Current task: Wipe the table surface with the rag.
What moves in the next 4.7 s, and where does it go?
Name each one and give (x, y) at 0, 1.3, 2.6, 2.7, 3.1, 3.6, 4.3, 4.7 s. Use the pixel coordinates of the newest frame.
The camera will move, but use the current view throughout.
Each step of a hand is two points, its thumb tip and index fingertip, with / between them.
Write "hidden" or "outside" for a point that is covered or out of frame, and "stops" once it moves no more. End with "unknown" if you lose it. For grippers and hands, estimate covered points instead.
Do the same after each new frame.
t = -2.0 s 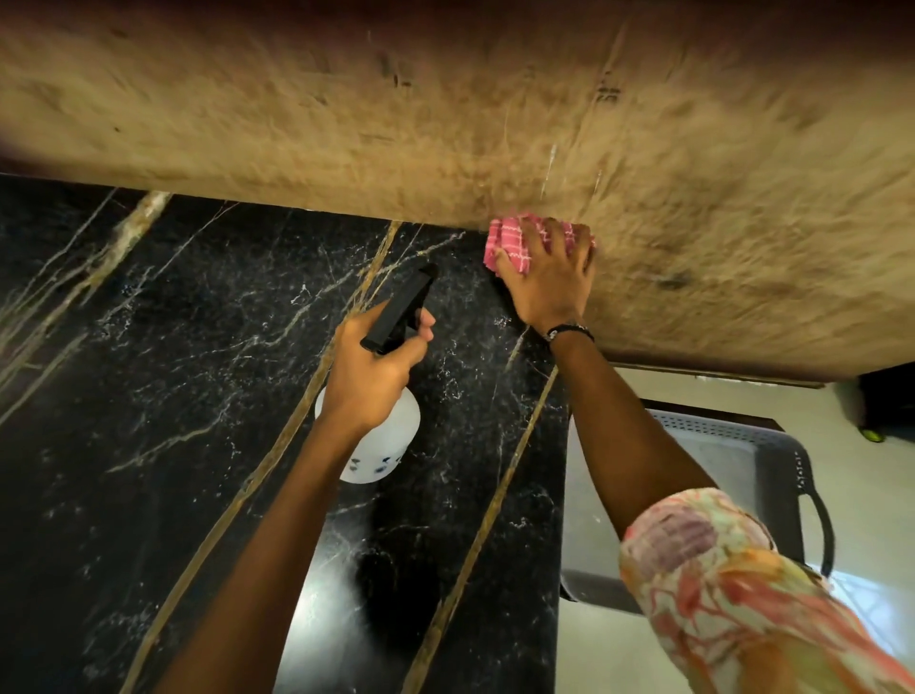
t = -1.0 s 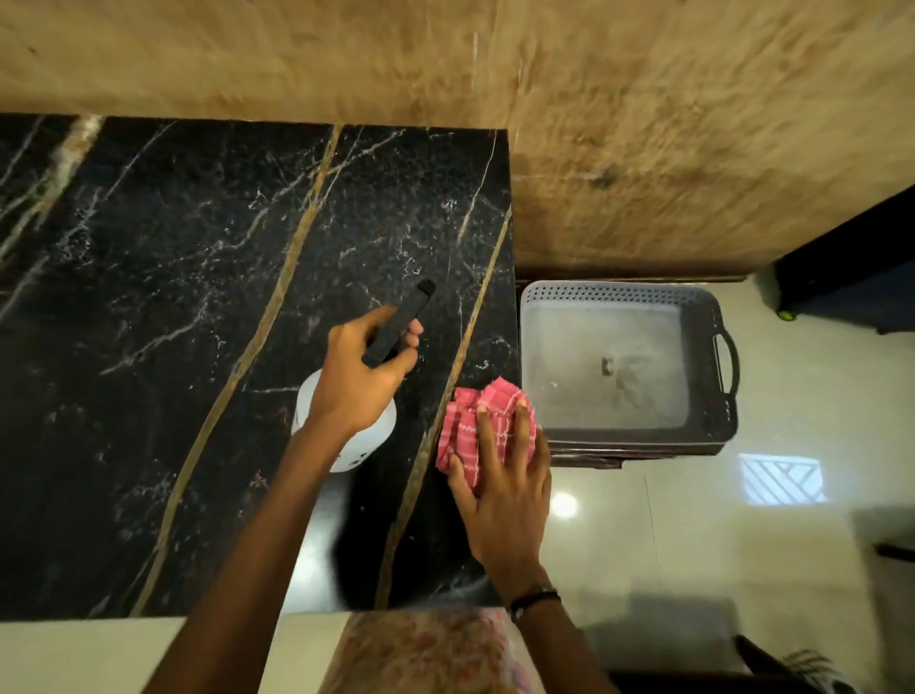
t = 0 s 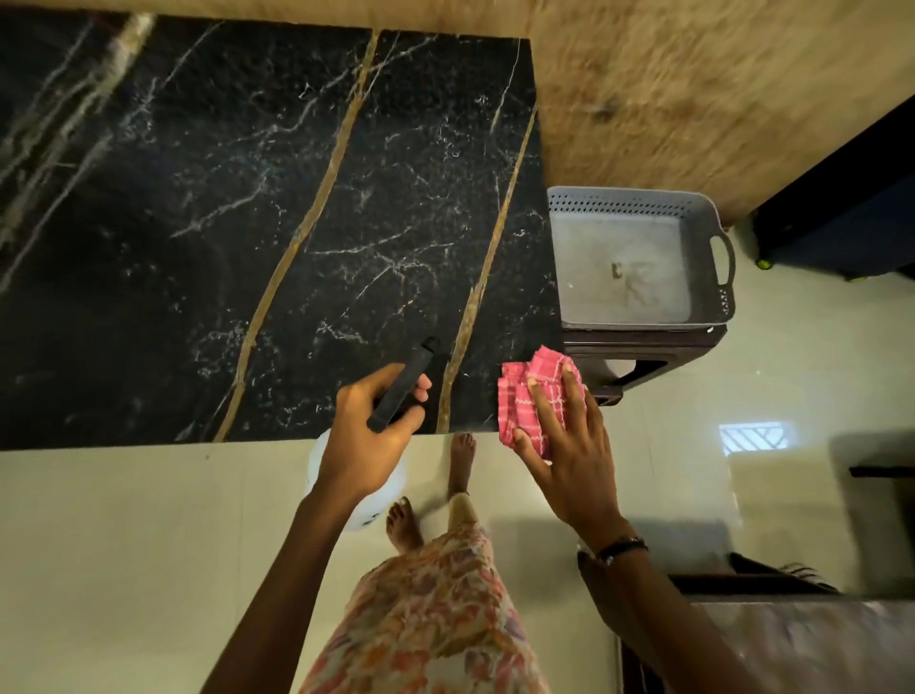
white spray bottle with black trigger: (365, 469) (313, 634) outside outside outside outside outside outside
pink checkered rag: (539, 399) (339, 413) outside outside outside outside outside outside
left hand: (421, 403)/(433, 389) (317, 560)/(327, 530) outside outside outside outside outside outside
right hand: (516, 431)/(536, 383) (347, 456)/(321, 408) outside outside outside outside outside outside

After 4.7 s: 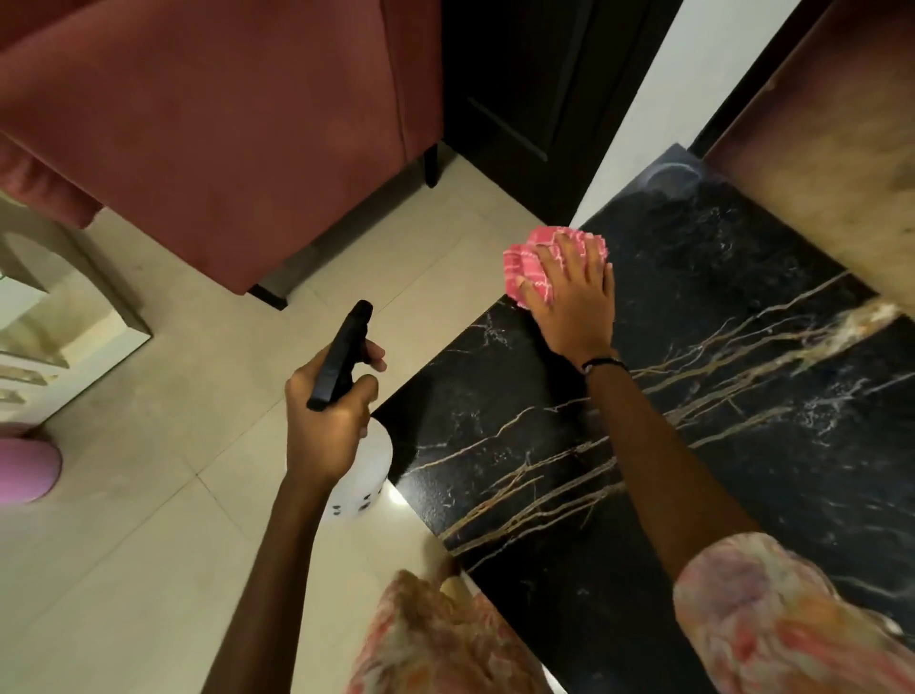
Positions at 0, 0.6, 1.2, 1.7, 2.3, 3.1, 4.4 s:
white spray bottle with black trigger: (350, 449) (459, 335) (554, 238) (564, 237) (568, 250) (567, 547) (357, 559)
pink checkered rag: (552, 263) (561, 250) (682, 154) (704, 173) (676, 229) (647, 489) (502, 554)
left hand: (371, 386)/(388, 350) (500, 287)/(515, 267) (606, 193)/(622, 177) (617, 196)/(629, 184) (627, 213)/(638, 200) (612, 499)/(641, 481) (414, 505)/(438, 483)
right hand: (526, 286)/(548, 253) (531, 279)/(549, 241) (642, 163)/(685, 137) (668, 183)/(704, 172) (648, 256)/(666, 233) (600, 516)/(621, 465) (477, 597)/(494, 528)

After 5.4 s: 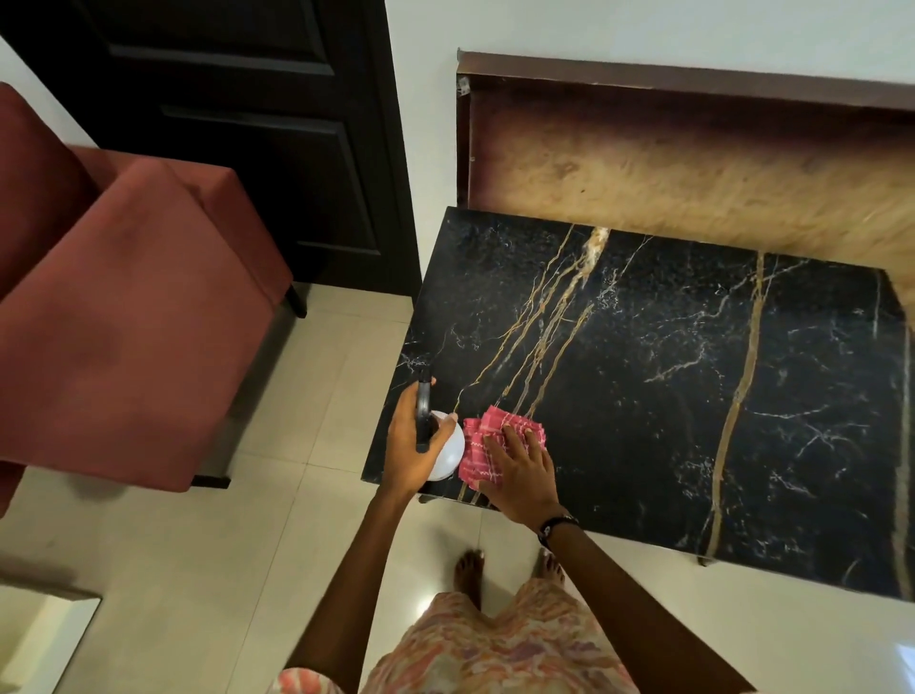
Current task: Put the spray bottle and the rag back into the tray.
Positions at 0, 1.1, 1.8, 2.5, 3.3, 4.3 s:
white spray bottle with black trigger: (437, 438) (562, 423) outside outside outside outside
left hand: (456, 422)/(428, 390) (579, 430)/(564, 399) outside outside outside (862, 400)/(865, 396)
right hand: (472, 481)/(489, 434) (549, 446)/(564, 392) outside outside outside (893, 410)/(895, 392)

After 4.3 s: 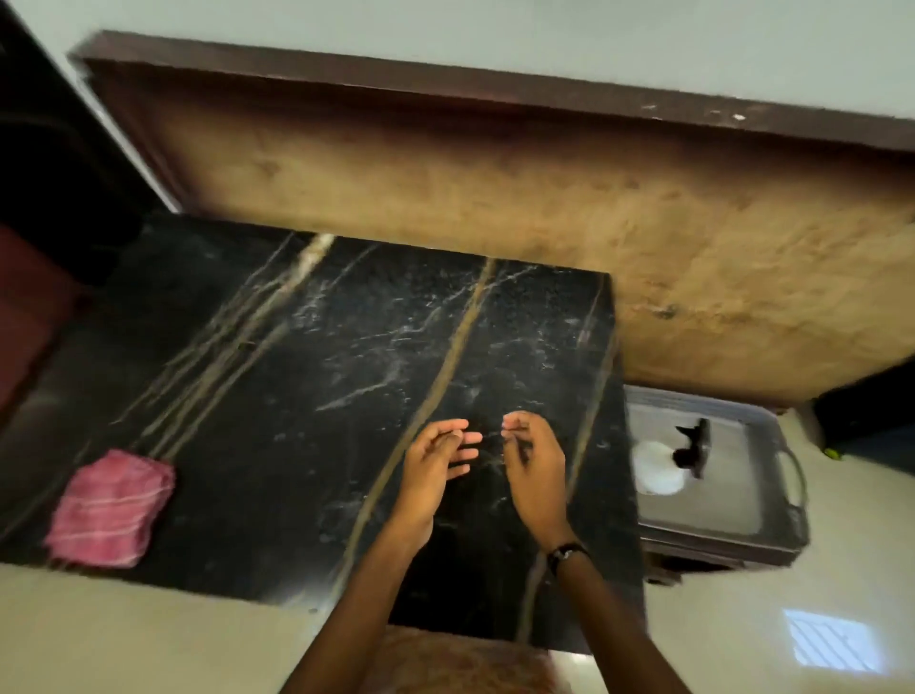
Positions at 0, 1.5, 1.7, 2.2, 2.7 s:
pink checkered rag: (112, 508) (235, 455) (363, 439) (773, 491) (739, 480)
left hand: (458, 433)/(470, 427) (223, 449)/(227, 441) (352, 439)/(351, 429) (716, 488)/(698, 471) (745, 505)/(735, 474)
right hand: (511, 438)/(504, 420) (255, 448)/(267, 425) (371, 445)/(393, 407) (790, 497)/(793, 477) (745, 481)/(750, 471)

